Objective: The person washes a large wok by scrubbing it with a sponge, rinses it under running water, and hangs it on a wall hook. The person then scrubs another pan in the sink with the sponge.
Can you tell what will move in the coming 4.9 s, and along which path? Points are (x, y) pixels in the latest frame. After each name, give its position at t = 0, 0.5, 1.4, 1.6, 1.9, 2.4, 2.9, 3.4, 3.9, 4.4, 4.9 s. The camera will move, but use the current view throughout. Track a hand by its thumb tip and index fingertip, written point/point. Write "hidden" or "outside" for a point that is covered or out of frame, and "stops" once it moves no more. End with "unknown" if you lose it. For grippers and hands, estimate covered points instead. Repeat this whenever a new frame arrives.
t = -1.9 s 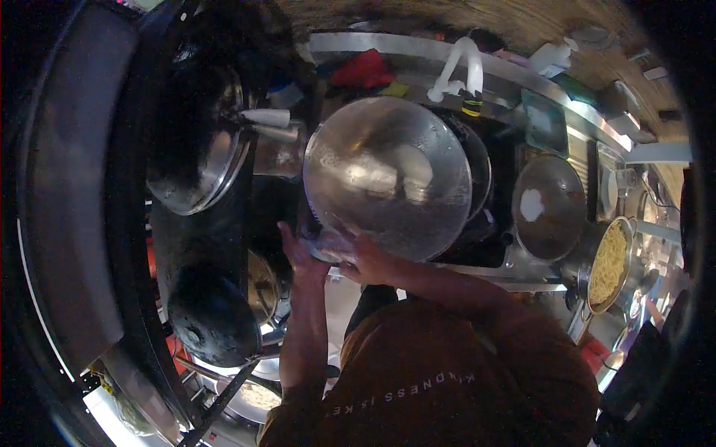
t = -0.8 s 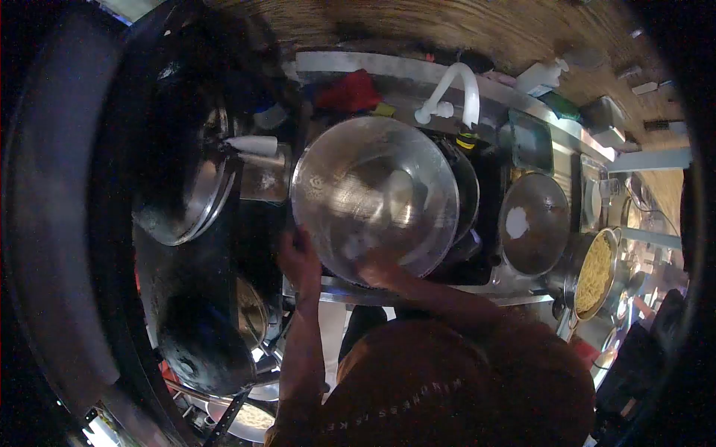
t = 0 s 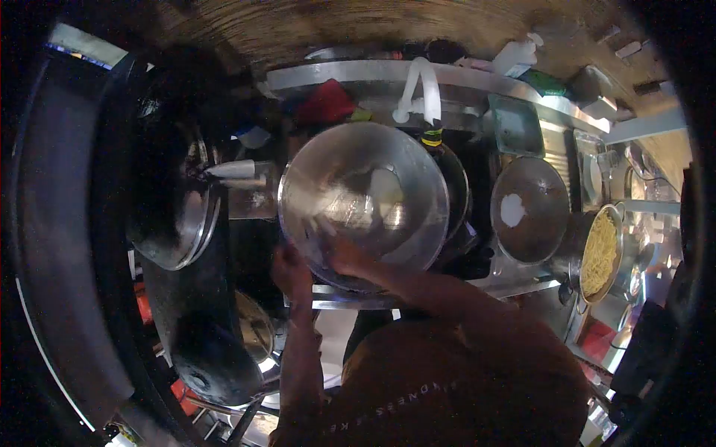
light green sponge: (327, 248) (419, 208) (391, 246) (352, 269) (429, 168) (382, 246) (326, 229) (449, 182) (513, 126) stops
left hand: (291, 242)/(290, 251) (286, 248)/(289, 249) (295, 241)/(291, 250) (297, 243)/(291, 252) (298, 243)/(290, 251) (297, 242)/(289, 251) (297, 242)/(289, 249) (306, 245)/(294, 241) (402, 192)/(405, 194) (404, 146)/(414, 151) (387, 124)/(388, 125)
right hand: (329, 241)/(321, 224) (393, 219)/(389, 200) (376, 257)/(373, 245) (362, 285)/(359, 278) (424, 191)/(422, 168) (377, 243)/(373, 232) (335, 241)/(333, 233) (451, 201)/(462, 192) (467, 106)/(470, 93) (424, 106)/(420, 104) (429, 114)/(427, 97)

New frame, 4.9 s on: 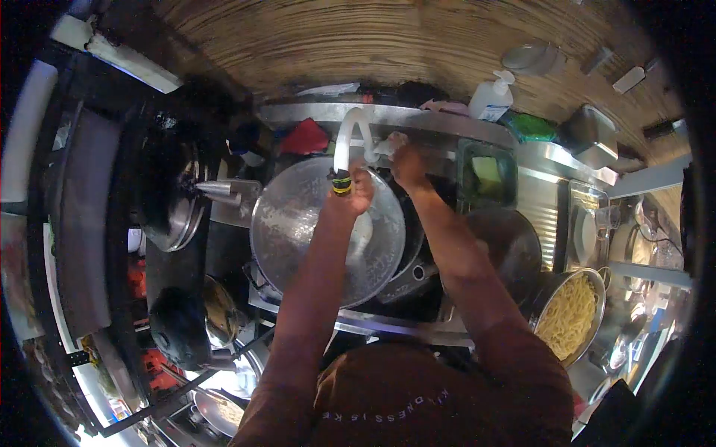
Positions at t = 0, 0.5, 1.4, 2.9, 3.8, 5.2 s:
large steel wok: (328, 231) (328, 231) (328, 231) (316, 232) (297, 232) (359, 270)
left hand: (342, 164)/(342, 166) (360, 183)/(354, 178) (364, 182)/(374, 180) (255, 253)/(252, 253) (241, 248)/(237, 252) (262, 268)/(266, 271)
right hand: (394, 156)/(395, 139) (335, 190)/(336, 182) (353, 186)/(361, 177) (305, 236)/(311, 222) (357, 219)/(368, 206) (424, 211)/(448, 196)

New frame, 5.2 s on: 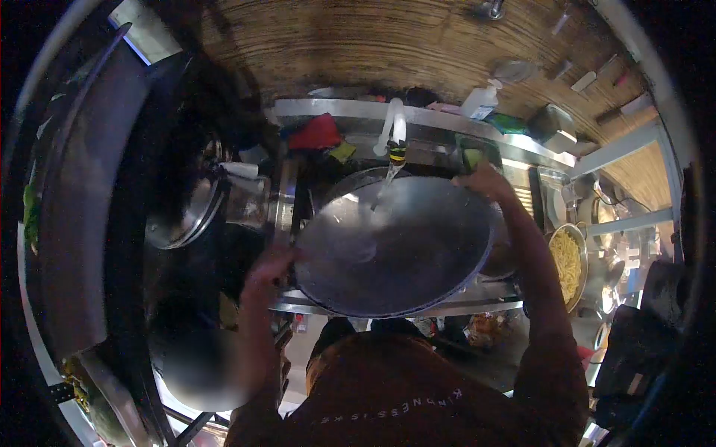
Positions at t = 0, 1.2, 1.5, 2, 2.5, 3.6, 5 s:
large steel wok: (392, 246) (443, 204) (383, 222) (337, 232) (342, 235) (351, 228) (340, 218)
left hand: (297, 253)/(296, 259) (365, 228)/(362, 225) (287, 216)/(288, 228) (251, 261)/(254, 269) (266, 256)/(272, 262) (421, 168)/(417, 163) (290, 236)/(271, 218)
right hand: (454, 180)/(466, 170) (514, 115)/(517, 134) (477, 159)/(481, 172) (407, 179)/(409, 184) (389, 188)/(392, 189) (411, 187)/(396, 186) (311, 199)/(324, 181)

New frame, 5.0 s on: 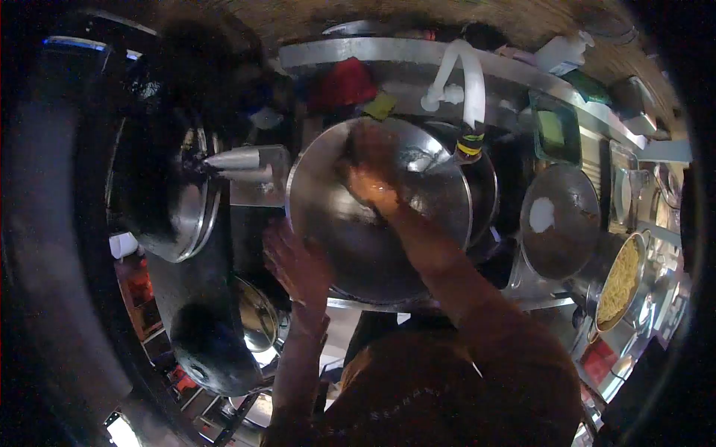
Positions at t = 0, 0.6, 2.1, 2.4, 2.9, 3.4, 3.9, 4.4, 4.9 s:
large steel wok: (378, 209) (375, 212) (368, 235) (360, 255) (370, 215) (370, 215) (372, 212) (376, 213) (379, 212)
left hand: (312, 239)/(284, 221) (301, 244)/(292, 234) (309, 235)/(294, 223) (307, 247)/(281, 233) (433, 149)/(442, 144) (454, 201)/(450, 194) (306, 242)/(297, 217) (300, 241)/(288, 224) (297, 236)/(290, 232)
right hand: (342, 170)/(357, 144) (367, 173)/(375, 155) (363, 203)/(367, 194) (386, 160)/(387, 162) (435, 200)/(433, 194) (420, 203)/(425, 184) (354, 199)/(352, 184) (391, 184)/(392, 169) (322, 261)/(318, 245)

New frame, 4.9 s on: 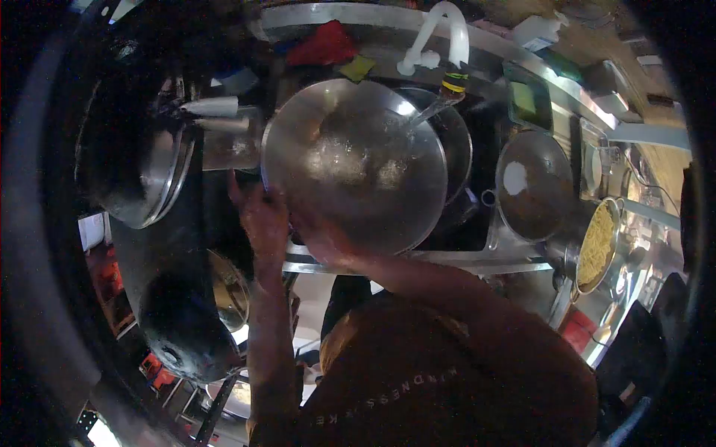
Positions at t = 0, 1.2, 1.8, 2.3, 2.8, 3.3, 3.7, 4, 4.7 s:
left hand: (273, 191)/(265, 187) (276, 189)/(266, 184) (429, 110)/(429, 112) (449, 129)/(439, 133) (304, 194)/(295, 170) (282, 190)/(256, 174) (272, 191)/(256, 179) (274, 189)/(258, 178) (276, 191)/(262, 182)
right hand: (299, 216)/(294, 201) (325, 229)/(318, 218) (395, 118)/(400, 106) (399, 144)/(391, 129) (373, 143)/(378, 123) (303, 197)/(302, 170) (395, 138)/(405, 114) (305, 128)/(313, 110) (385, 150)/(389, 132)

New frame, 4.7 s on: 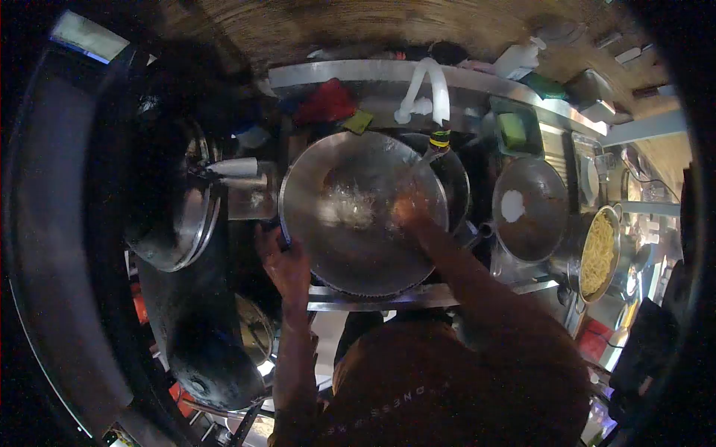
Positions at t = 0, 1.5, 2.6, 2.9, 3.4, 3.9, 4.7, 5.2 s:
large steel wok: (364, 213) (380, 211) (372, 212) (371, 214) (367, 221) (385, 225) (412, 221) (412, 221)
left hand: (295, 240)/(282, 232) (388, 137)/(402, 134) (303, 244)/(282, 233) (298, 249)/(279, 247) (281, 248)/(287, 265) (322, 221)/(322, 246) (352, 173)/(344, 198) (396, 212)/(377, 234)
right hand: (390, 196)/(392, 178) (398, 152)/(400, 145) (384, 209)/(383, 189) (410, 171)/(419, 152) (402, 167)/(397, 164) (406, 129)/(394, 138) (404, 162)/(392, 166) (374, 268)/(371, 218)

